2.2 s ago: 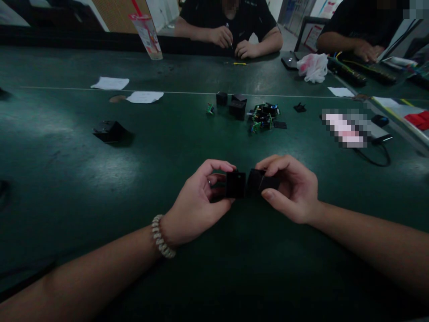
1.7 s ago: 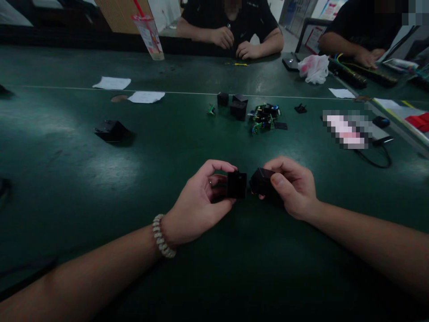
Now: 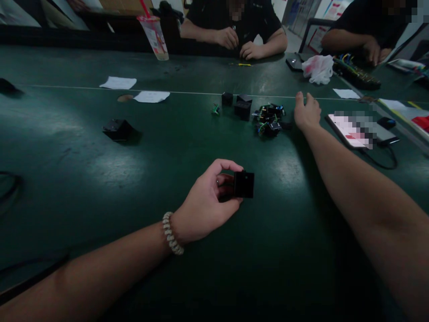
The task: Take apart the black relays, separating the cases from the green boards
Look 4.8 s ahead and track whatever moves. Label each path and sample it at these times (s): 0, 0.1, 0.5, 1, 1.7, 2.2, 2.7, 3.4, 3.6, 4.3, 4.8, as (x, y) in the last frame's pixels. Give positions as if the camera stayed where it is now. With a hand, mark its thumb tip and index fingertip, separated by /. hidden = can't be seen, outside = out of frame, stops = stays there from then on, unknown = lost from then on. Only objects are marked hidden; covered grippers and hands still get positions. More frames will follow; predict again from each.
small green circuit board: (216, 110) (216, 110) (216, 110) (216, 110) hidden hidden (230, 140) (257, 161) (251, 175) (243, 181) (243, 182)
right hand: (297, 94)/(301, 97) (292, 93)/(294, 98) (266, 95)/(268, 99) (260, 99)/(259, 96) (212, 120)/(206, 105) (221, 114)/(212, 111) (228, 150)/(225, 126) (254, 174)/(262, 155) (254, 184)/(256, 173) (250, 188)/(249, 186) (252, 187)/(246, 185)

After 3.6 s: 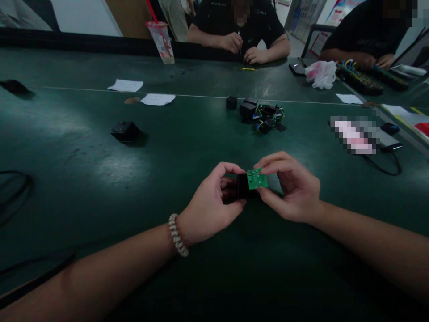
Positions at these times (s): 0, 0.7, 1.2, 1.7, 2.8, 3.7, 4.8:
small green circuit board: (257, 179) (252, 184) (252, 186) (251, 186) (251, 186) (264, 172) (263, 166)
right hand: (259, 188)/(261, 177) (255, 192)/(255, 190) (257, 190)/(252, 188) (257, 186)/(251, 183) (258, 187)/(251, 183) (264, 174)/(261, 161) (260, 168)/(258, 159)

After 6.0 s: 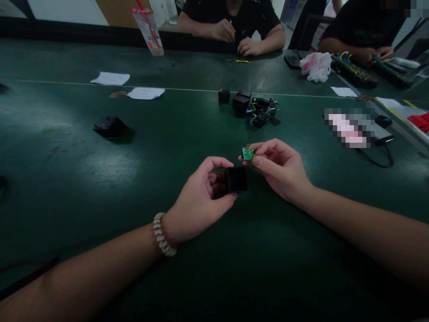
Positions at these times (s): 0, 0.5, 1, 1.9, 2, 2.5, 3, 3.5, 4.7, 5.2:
small green circuit board: (248, 154) (241, 181) (237, 184) (237, 185) (241, 182) (253, 151) (255, 151) (259, 135) (270, 125) hidden
right hand: (252, 163)/(260, 157) (243, 194)/(242, 181) (242, 193)/(241, 181) (242, 196)/(242, 184) (245, 192)/(247, 179) (258, 140)/(252, 153) (257, 140)/(256, 152) (261, 133)/(269, 133) (269, 134)/(275, 122) (267, 136)/(271, 122)

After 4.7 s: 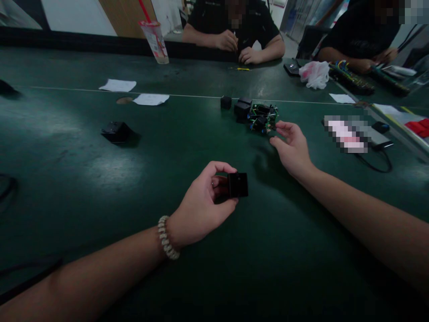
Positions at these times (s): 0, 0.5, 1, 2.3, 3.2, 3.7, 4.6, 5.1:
open black relay case: (238, 185) (238, 185) (238, 185) (238, 185) (236, 183) (235, 181) (233, 182) (230, 181)
open black relay case: (242, 111) (242, 111) (242, 111) hidden (256, 169) (259, 180) (250, 176) (244, 177)
left hand: (241, 203)/(235, 174) (241, 202)/(235, 174) (241, 202)/(235, 174) (241, 203)/(235, 175) (240, 201)/(233, 173) (241, 199)/(232, 171) (241, 197)/(241, 168) (241, 195)/(238, 167)
right hand: (270, 140)/(275, 128) (268, 141)/(271, 128) (258, 147)/(258, 144) (221, 111)/(226, 109) (268, 165)/(262, 149) (256, 196)/(257, 170) (262, 191)/(251, 187) (262, 191)/(250, 196)

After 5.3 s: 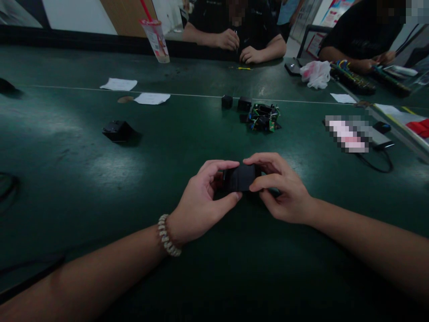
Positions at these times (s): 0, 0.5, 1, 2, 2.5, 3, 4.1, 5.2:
open black relay case: (230, 181) (233, 181) (239, 181) (239, 180) (239, 181) (240, 182) (240, 182) (233, 180)
open black relay case: (244, 177) (248, 176) (266, 156) (281, 132) (285, 127) stops
black cube relay: (227, 102) (227, 102) (227, 102) (227, 102) (227, 102) (227, 102) (242, 154) (249, 176)
right hand: (262, 190)/(251, 194) (261, 191)/(256, 188) (260, 169)/(268, 147) (280, 140)/(284, 126) (268, 148)/(266, 139) (229, 117)/(225, 97) (240, 162)/(237, 149) (250, 193)/(240, 177)

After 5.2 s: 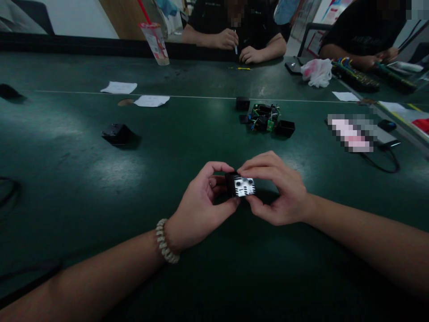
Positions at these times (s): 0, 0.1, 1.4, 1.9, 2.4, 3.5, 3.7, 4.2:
black cube relay: (245, 184) (244, 184) (244, 186) (256, 155) (256, 161) (284, 123) (304, 114) (285, 109)
right hand: (250, 197)/(239, 181) (249, 197)/(238, 182) (249, 197)/(243, 183) (263, 147)/(258, 157) (261, 152)/(255, 158) (280, 133)/(284, 119) (298, 124)/(301, 108) (279, 116)/(277, 103)

